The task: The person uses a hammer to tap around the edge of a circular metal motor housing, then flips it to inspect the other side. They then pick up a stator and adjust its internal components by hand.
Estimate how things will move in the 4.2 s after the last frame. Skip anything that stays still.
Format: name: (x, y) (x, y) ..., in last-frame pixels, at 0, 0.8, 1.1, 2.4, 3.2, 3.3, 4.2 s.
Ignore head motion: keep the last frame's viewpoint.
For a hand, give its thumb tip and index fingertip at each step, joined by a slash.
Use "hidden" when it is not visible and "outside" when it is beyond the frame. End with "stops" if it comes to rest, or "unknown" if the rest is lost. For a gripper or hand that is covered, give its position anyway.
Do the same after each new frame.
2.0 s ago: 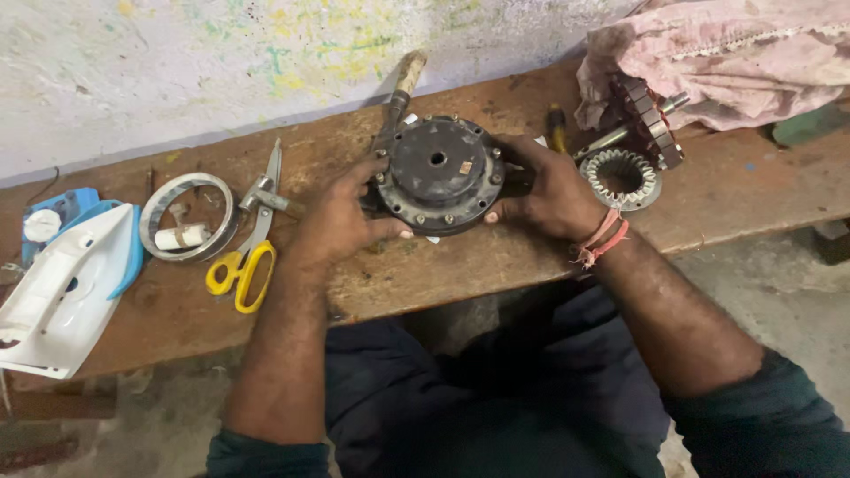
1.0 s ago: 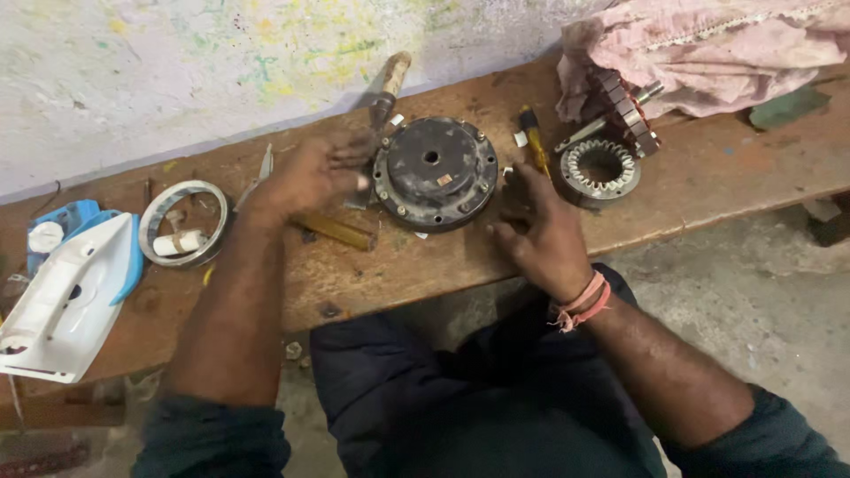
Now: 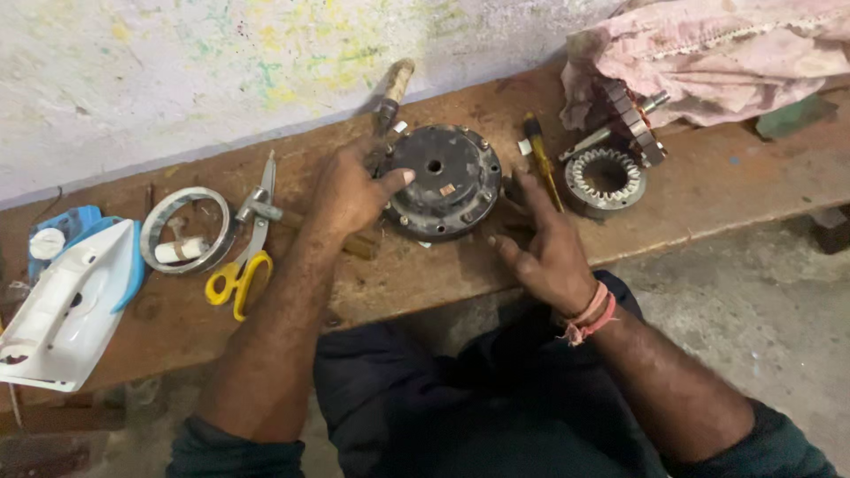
left hand: (410, 176)/(390, 144) (414, 178)/(396, 158) (416, 176)/(400, 136) (448, 213)/(406, 117) (443, 225)/(416, 129) stops

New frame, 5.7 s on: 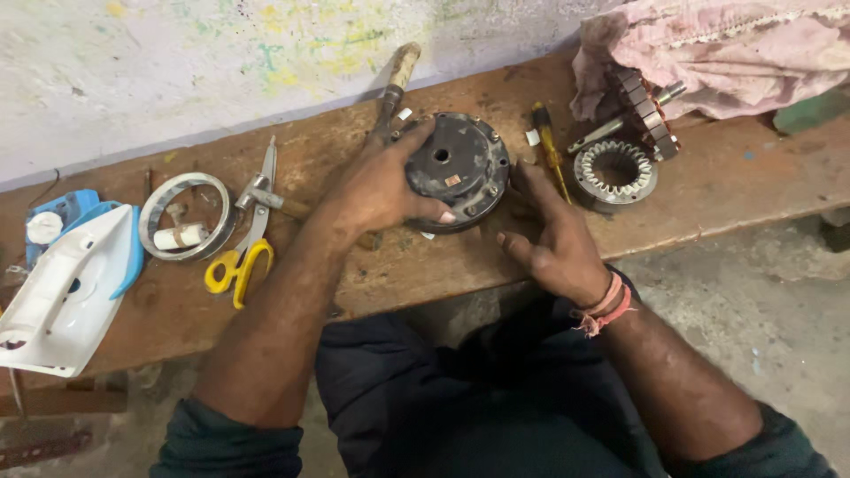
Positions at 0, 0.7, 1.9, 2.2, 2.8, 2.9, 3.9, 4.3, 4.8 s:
round dark metal motor housing: (449, 171) (442, 172) (442, 172) (442, 172) (442, 172) (442, 172) (456, 166) (445, 165) (407, 164)
left hand: (447, 225)/(427, 123) (410, 234)/(376, 150) (405, 228)/(368, 159) (406, 242)/(362, 165) (412, 250)/(365, 174) (410, 237)/(360, 165) (453, 183)/(426, 111) (431, 172)/(413, 142) (383, 167)/(365, 132)
right hand: (506, 242)/(521, 162) (498, 145)/(499, 113) (498, 157)/(513, 118) (522, 189)/(531, 142) (532, 201)/(540, 159) (540, 200)/(549, 159) (518, 227)/(531, 161) (503, 235)/(520, 166) (502, 251)/(506, 170)

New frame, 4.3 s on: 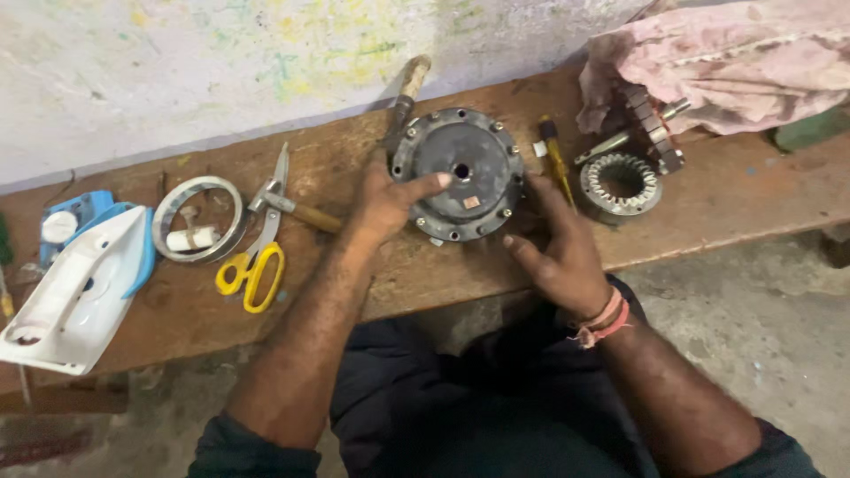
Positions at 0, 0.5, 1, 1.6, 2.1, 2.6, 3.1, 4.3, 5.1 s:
round dark metal motor housing: (457, 174) (421, 172) (494, 209) (834, 98) (829, 122) (804, 126) stops
small stator ring with white slot liners: (620, 186) (620, 186) (620, 186) (620, 186) (620, 186) (620, 186) (620, 186) (613, 187) (442, 166)
left hand: (443, 180)/(425, 150) (398, 174)/(379, 140) (479, 225)/(459, 157) (450, 224)/(437, 187) (417, 201)/(403, 172) (358, 172)/(347, 156) (357, 177)/(346, 167) (359, 175)/(351, 165) (444, 167)/(432, 134)
right hand: (512, 243)/(531, 177) (512, 259)/(518, 181) (550, 241)/(525, 202) (719, 171)/(747, 147) (709, 205)/(736, 172) (513, 234)/(516, 196) (471, 185)/(474, 177) (591, 182)/(611, 161) (522, 126)/(542, 95)

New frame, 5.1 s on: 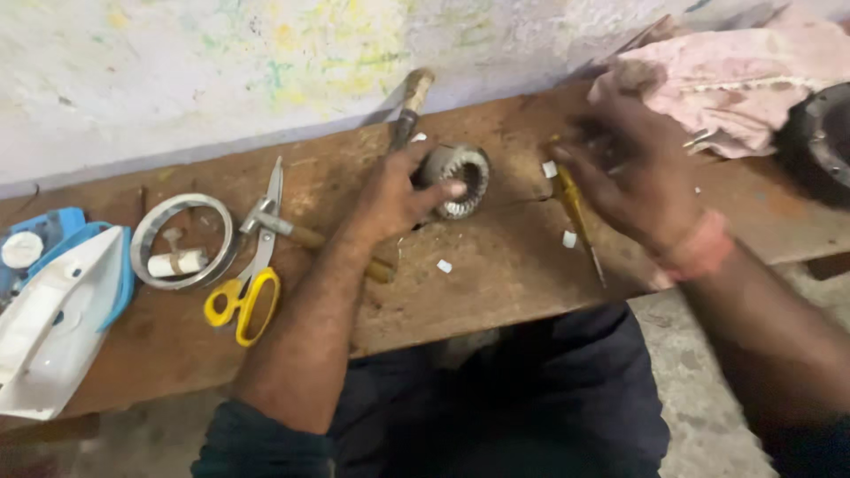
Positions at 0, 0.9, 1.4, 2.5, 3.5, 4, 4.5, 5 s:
small stator ring with white slot liners: (454, 182) (450, 193) (437, 194) (446, 180) (451, 185) stops
left hand: (460, 186)/(445, 148) (451, 191)/(444, 159) (438, 180)/(438, 162) (449, 152)/(456, 147) stops
right hand: (554, 150)/(575, 117) (714, 106)/(728, 80) (600, 219)/(600, 196) (487, 172)/(468, 157) (488, 173)/(480, 161) (479, 172)/(478, 161) (482, 181)/(472, 171) (490, 173)/(476, 171)

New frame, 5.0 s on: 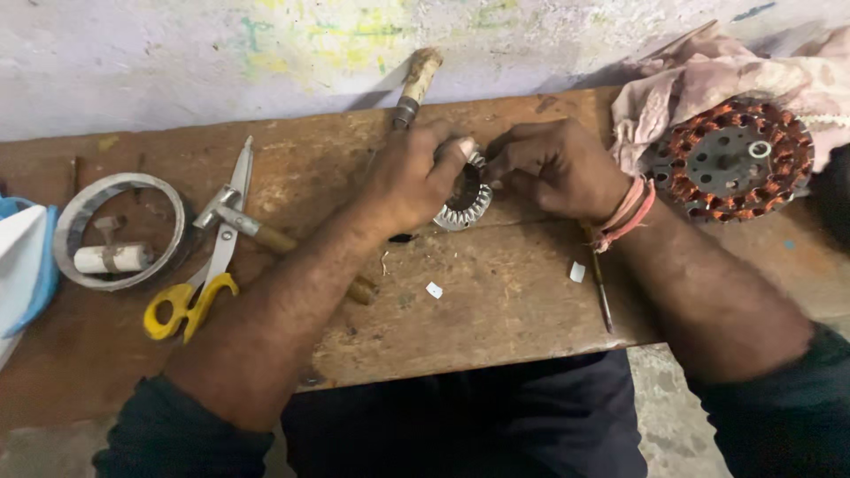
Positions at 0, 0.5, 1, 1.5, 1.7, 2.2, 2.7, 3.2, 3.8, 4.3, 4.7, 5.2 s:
left hand: (464, 144)/(464, 139) (467, 143)/(466, 138) (466, 143)/(465, 143) (468, 146)/(469, 143) (469, 146)/(465, 147) (474, 143)/(466, 148) (469, 143)/(466, 143) (470, 139)/(465, 139) (467, 155)/(468, 145) (471, 159)/(468, 145) (469, 156)/(469, 140) (467, 153)/(467, 134)
right hand: (509, 180)/(493, 175) (512, 176)/(501, 164) (499, 178)/(499, 162) (499, 183)/(504, 167) (500, 181)/(507, 169) (509, 184)/(513, 171) (496, 175)/(500, 162) (498, 178)/(509, 164) (499, 174)/(484, 168) (495, 182)/(483, 168) (491, 177)/(482, 169) (492, 175)/(483, 167)

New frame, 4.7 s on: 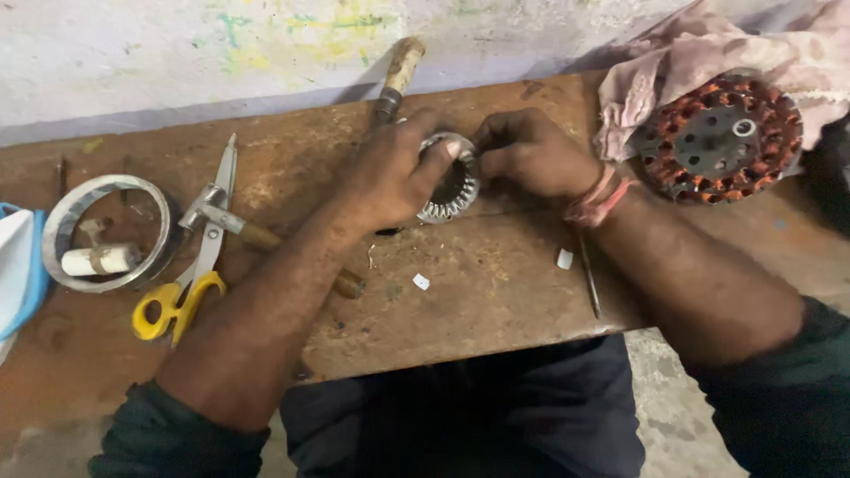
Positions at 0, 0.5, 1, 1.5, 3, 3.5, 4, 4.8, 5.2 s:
small stator ring with white slot liners: (442, 177) (441, 175) (447, 174) (489, 170) (484, 157) (450, 182) (443, 174) stops
left hand: (452, 145)/(453, 129) (451, 141)/(451, 123) (469, 135)/(436, 78) (448, 124)/(444, 88) (416, 155)/(408, 120) (447, 145)/(446, 140) (454, 136)/(448, 117) stops
right hand: (478, 165)/(469, 158) (479, 164)/(469, 156) (472, 170)/(453, 116) (503, 212)/(467, 154) (463, 195)/(463, 104) (505, 162)/(480, 122) (493, 169)/(487, 155) (481, 172)/(487, 162) (484, 170)/(474, 158)

